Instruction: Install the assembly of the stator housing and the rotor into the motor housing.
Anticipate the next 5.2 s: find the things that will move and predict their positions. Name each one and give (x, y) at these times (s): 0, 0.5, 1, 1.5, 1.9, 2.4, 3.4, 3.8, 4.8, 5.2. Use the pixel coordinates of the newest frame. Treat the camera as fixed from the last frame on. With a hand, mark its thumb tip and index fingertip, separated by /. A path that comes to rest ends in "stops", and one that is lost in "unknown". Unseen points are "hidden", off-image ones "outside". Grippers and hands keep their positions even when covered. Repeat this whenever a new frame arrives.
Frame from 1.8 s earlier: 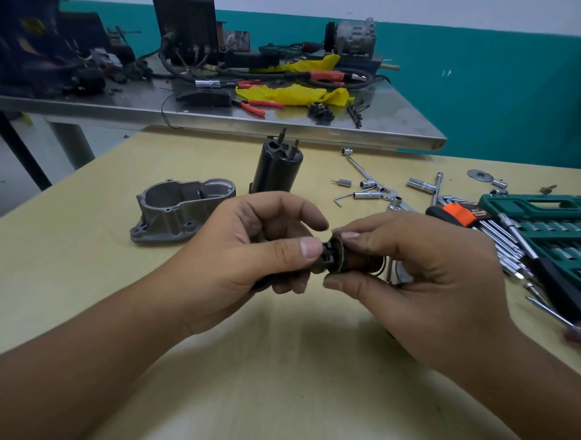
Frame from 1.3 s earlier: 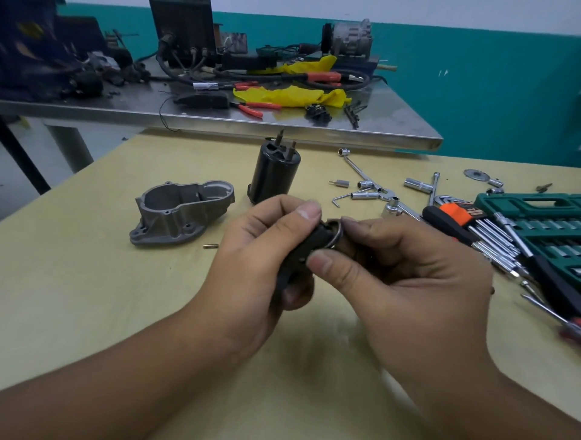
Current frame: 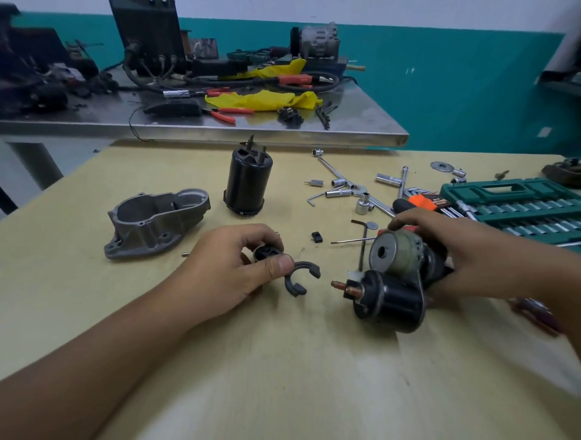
black fork lever with spring plunger: (283, 266) (274, 282) (262, 256) (259, 189) (289, 190) (310, 194) (289, 204) (300, 205) (272, 179) (296, 219)
starter pinion shaft and solenoid assembly: (396, 279) (368, 254) (330, 223) (325, 213) (323, 219) (336, 235) (334, 241) (330, 242) stops
left hand: (296, 261)/(287, 252) (261, 276)/(290, 247) (254, 269)/(272, 243) (271, 209)/(269, 187) (293, 213)/(296, 186) (312, 214)/(318, 189) (291, 226)/(283, 179) (300, 220)/(300, 180) (270, 185)/(278, 171) (307, 222)/(310, 209)
right hand: (421, 306)/(385, 231) (393, 254)/(387, 206) (321, 176)/(363, 177) (300, 172)/(347, 162) (317, 165)/(325, 170) (340, 169)/(338, 193) (334, 214)/(362, 178) (350, 204)/(366, 176) (359, 186)/(351, 167) (353, 187)/(348, 173)

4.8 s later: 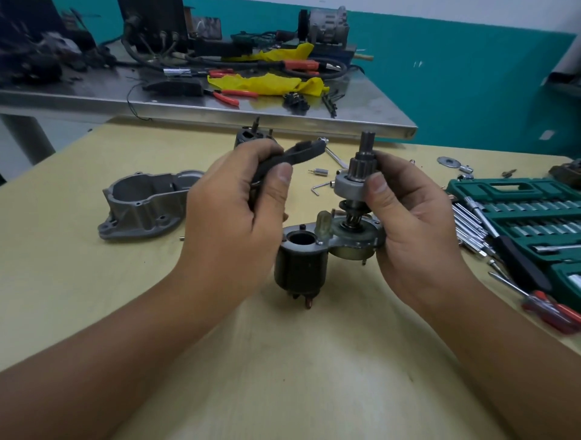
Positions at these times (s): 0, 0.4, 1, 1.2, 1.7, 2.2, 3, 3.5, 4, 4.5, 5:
black fork lever with spring plunger: (281, 161) (305, 205) (307, 194) (314, 194) (312, 188) (315, 193) (313, 199) (308, 201) (308, 202) (318, 200) (314, 202)
starter pinion shaft and solenoid assembly: (336, 231) (338, 232) (338, 230) (342, 230) (344, 224) (341, 227) (341, 229) (339, 232) (342, 230) (351, 226) (345, 231)
left hand: (280, 166)/(288, 153) (317, 208)/(320, 196) (313, 193)/(315, 183) (321, 194)/(320, 179) (334, 194)/(341, 177) (306, 223)/(320, 170) (303, 280)/(320, 171) (296, 222)/(307, 186) (302, 233)/(305, 197) (322, 270)/(299, 206) (318, 226)/(334, 174)
right hand: (375, 173)/(366, 153) (368, 173)/(362, 159) (365, 179)/(360, 160) (362, 177)/(362, 160) (369, 174)/(366, 154) (371, 173)/(371, 152) (370, 172)/(373, 150) (352, 196)/(370, 142) (349, 195)/(375, 134) (364, 182)/(383, 136) (364, 178)/(376, 138)

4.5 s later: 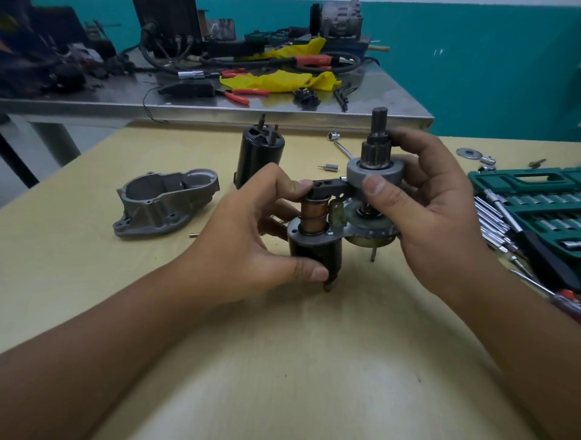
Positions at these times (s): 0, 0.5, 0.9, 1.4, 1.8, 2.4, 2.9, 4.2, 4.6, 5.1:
black fork lever with spring plunger: (320, 195) (315, 197) (327, 194) (327, 209) (329, 210) (331, 210) (352, 202) (363, 199) (365, 202) (341, 200)
starter pinion shaft and solenoid assembly: (352, 220) (346, 226) (356, 221) (360, 222) (362, 222) (363, 222) (380, 218) (377, 214) (372, 215) (374, 223)
left hand: (323, 266)/(301, 201) (319, 221)/(333, 167) (327, 219)/(326, 181) (350, 273)/(325, 198) (349, 247)/(316, 209) (349, 234)/(340, 182) (204, 232)/(204, 231) (338, 212)/(345, 209) (342, 210)/(355, 202) (363, 218)/(359, 195)
right hand: (365, 174)/(384, 126) (364, 171)/(377, 128) (370, 169)/(377, 141) (374, 167)/(386, 157) (366, 166)/(385, 161) (365, 176)/(363, 170) (386, 162)/(390, 153) (377, 162)/(376, 182) (372, 165)/(373, 182) (377, 168)/(373, 178)

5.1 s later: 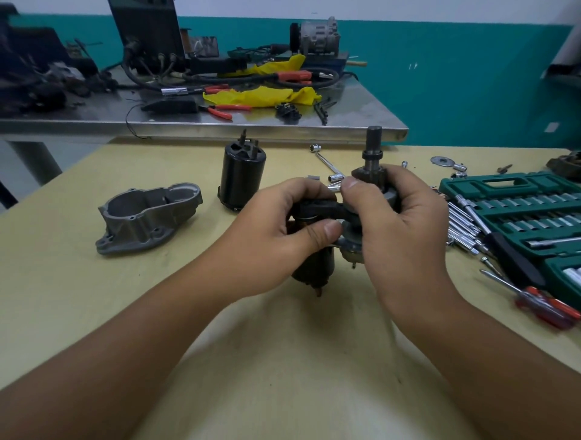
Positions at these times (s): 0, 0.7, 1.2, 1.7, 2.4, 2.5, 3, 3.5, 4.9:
black fork lever with spring plunger: (318, 210) (315, 212) (300, 209) (301, 211) (328, 205) (328, 205) (317, 204) (321, 209) (308, 219)
starter pinion shaft and solenoid assembly: (349, 231) (345, 231) (337, 233) (338, 236) (341, 233) (341, 233) (341, 233) (342, 238) (336, 239)
left hand: (338, 227)/(335, 206) (332, 225)/(337, 212) (315, 223)/(326, 209) (322, 230)/(327, 209) (307, 196)/(303, 208) (311, 194)/(306, 207) (297, 208)/(296, 202) (311, 219)/(297, 218) (300, 250)/(315, 240)
right hand: (348, 180)/(346, 190) (341, 186)/(339, 188) (334, 187)/(327, 184) (331, 191)/(328, 187) (335, 181)/(335, 190) (337, 180)/(338, 190) (342, 184)/(338, 186) (338, 188)/(334, 188) (343, 198)/(334, 190)

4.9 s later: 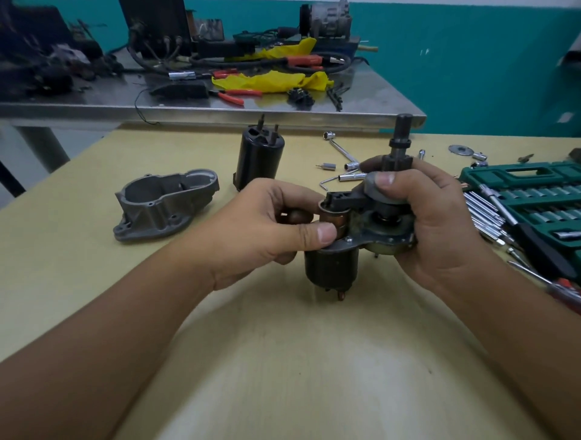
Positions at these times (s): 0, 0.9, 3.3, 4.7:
black fork lever with spring plunger: (338, 207) (369, 218) (349, 212) (334, 226)
starter pinion shaft and solenoid assembly: (368, 227) (395, 221) (344, 191) (330, 203)
left hand: (330, 238)/(344, 228) (387, 288)/(373, 270) (310, 235)/(309, 217) (301, 193)/(301, 201)
right hand: (375, 184)/(365, 176) (409, 189)/(392, 173) (330, 234)/(321, 219) (336, 213)/(308, 236)

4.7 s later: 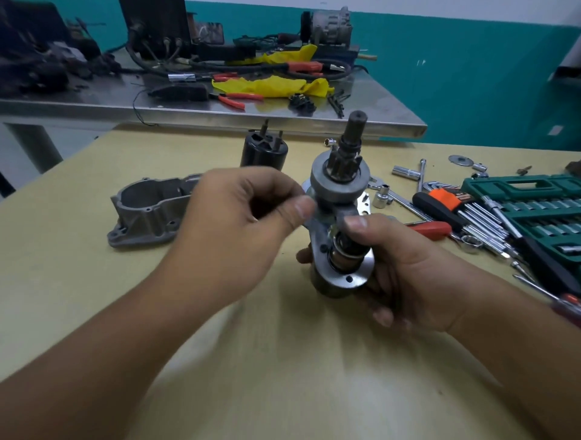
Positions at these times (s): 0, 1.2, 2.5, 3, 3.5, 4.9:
black fork lever with spring plunger: (343, 238) (335, 212) (310, 227) (309, 241) (321, 241) (204, 198)
starter pinion shaft and solenoid assembly: (339, 213) (332, 202) (331, 200) (322, 200) (332, 196) (230, 229)
left hand: (309, 203)/(310, 212) (323, 215)/(330, 211) (305, 220)/(310, 222) (315, 215)/(309, 227) (334, 213)/(320, 223) (231, 201)/(221, 211)
right hand: (348, 225)/(312, 246) (333, 233)/(322, 248) (300, 249)/(316, 244) (292, 250)/(317, 242) (301, 245)/(324, 238) (332, 234)/(329, 223)

